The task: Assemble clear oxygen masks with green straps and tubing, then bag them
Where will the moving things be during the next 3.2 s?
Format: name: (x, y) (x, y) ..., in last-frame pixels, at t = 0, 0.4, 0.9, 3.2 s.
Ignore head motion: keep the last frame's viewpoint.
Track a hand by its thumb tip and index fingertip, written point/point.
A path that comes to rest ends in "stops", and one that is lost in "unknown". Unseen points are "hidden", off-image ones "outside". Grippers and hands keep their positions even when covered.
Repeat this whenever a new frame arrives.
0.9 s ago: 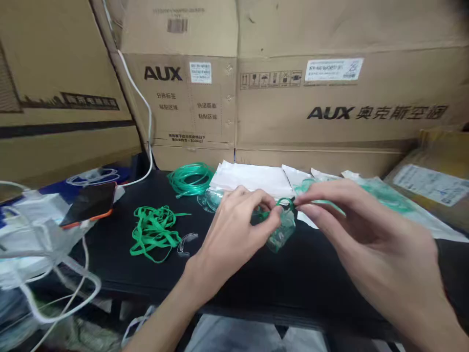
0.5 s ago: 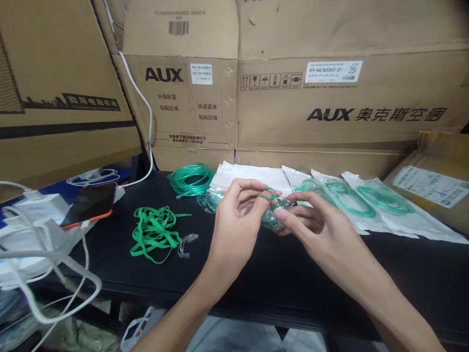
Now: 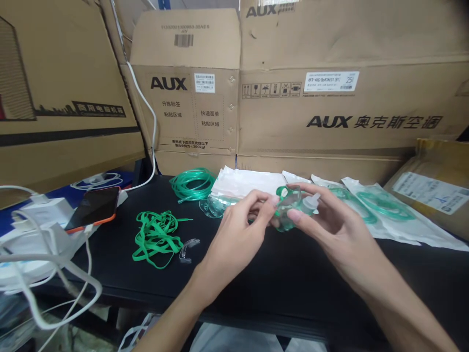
clear oxygen mask with green strap: (295, 207) (313, 216) (296, 235) (315, 270)
coiled green oxygen tubing: (193, 183) (193, 183) (194, 184) (247, 251)
left hand: (276, 203)/(281, 207) (270, 229)/(260, 242) (206, 169)/(199, 172) (217, 177)/(215, 176)
right hand: (292, 215)/(292, 187) (312, 224)/(305, 205) (294, 237)/(287, 223) (314, 273)/(301, 246)

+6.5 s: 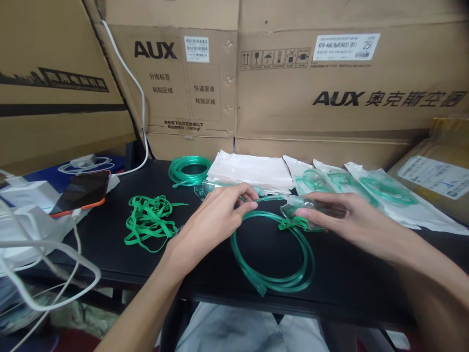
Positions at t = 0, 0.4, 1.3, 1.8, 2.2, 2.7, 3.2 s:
coiled green oxygen tubing: (273, 251) (269, 256) (270, 259) (270, 259) (270, 260) (269, 260) (272, 265)
left hand: (255, 202)/(258, 205) (266, 207)/(269, 211) (274, 207)/(276, 208) (273, 206)/(272, 208) (268, 205)/(273, 212) (267, 204)/(272, 213) (273, 211)/(278, 219)
right hand: (295, 215)/(291, 202) (290, 226)/(285, 208) (286, 214)/(294, 231) (288, 214)/(299, 234) (288, 218)/(288, 225) (283, 218)/(278, 200) (291, 217)/(285, 217)

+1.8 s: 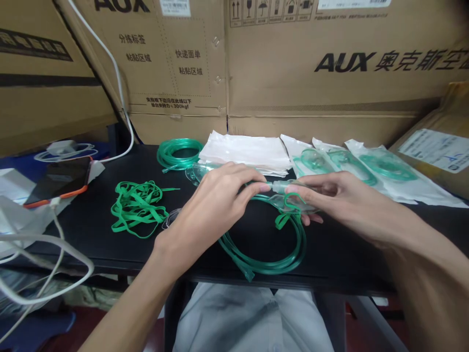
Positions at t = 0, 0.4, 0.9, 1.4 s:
left hand: (268, 186)/(266, 188) (263, 185)/(268, 192) (261, 184)/(267, 193) (267, 191)/(273, 199)
right hand: (283, 193)/(295, 213) (283, 197)/(284, 205) (278, 197)/(274, 179) (286, 197)/(280, 197)

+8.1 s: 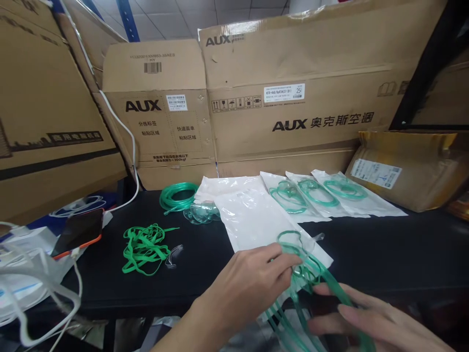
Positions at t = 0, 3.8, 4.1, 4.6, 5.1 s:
clear oxygen mask with green strap: (302, 271) (331, 182) stops
coiled green oxygen tubing: (311, 308) (340, 187) stops

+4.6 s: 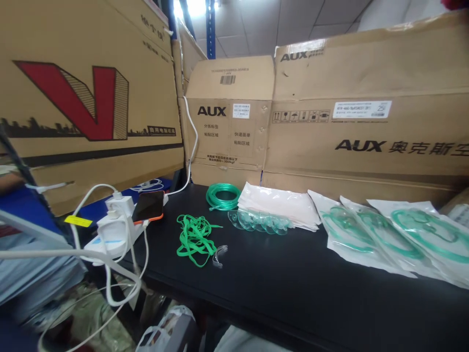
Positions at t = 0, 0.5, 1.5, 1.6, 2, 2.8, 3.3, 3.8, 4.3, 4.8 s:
clear oxygen mask: (280, 226) (280, 226) (280, 226) (280, 226) (280, 226) (280, 226) (290, 220) (294, 225) (309, 234) (322, 250)
metal nose clip: hidden (221, 251) (223, 253) (223, 252) (233, 252) (263, 280) hidden hidden hidden (308, 242)

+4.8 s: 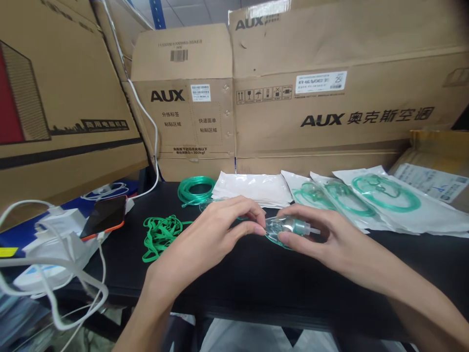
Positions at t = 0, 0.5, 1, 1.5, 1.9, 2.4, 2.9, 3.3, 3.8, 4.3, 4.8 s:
clear oxygen mask: (286, 231) (285, 236) (288, 240) (284, 240) (286, 215) (290, 220) (291, 222) (296, 221) (288, 234) (287, 219) (282, 220)
metal nose clip: (269, 227) (272, 231) (268, 235) (266, 215) (266, 201) (283, 211) (284, 211) (284, 212) (285, 226) (286, 207) (281, 209)
left hand: (260, 225)/(261, 230) (267, 231)/(269, 229) (268, 241)/(269, 234) (272, 240)/(270, 230) (267, 203)/(265, 218) (281, 210)/(285, 212) (282, 218)/(290, 206) (284, 220)/(286, 214) (286, 227)/(283, 233) (278, 205)/(285, 223) (281, 209)/(277, 223)
right hand: (276, 234)/(272, 226) (277, 244)/(272, 228) (279, 250)/(269, 227) (279, 246)/(269, 228) (277, 229)/(272, 204) (293, 209)/(283, 201) (285, 218)/(284, 202) (285, 218)/(290, 215) (287, 230)/(288, 228) (299, 198)/(293, 212) (294, 203)/(289, 206)

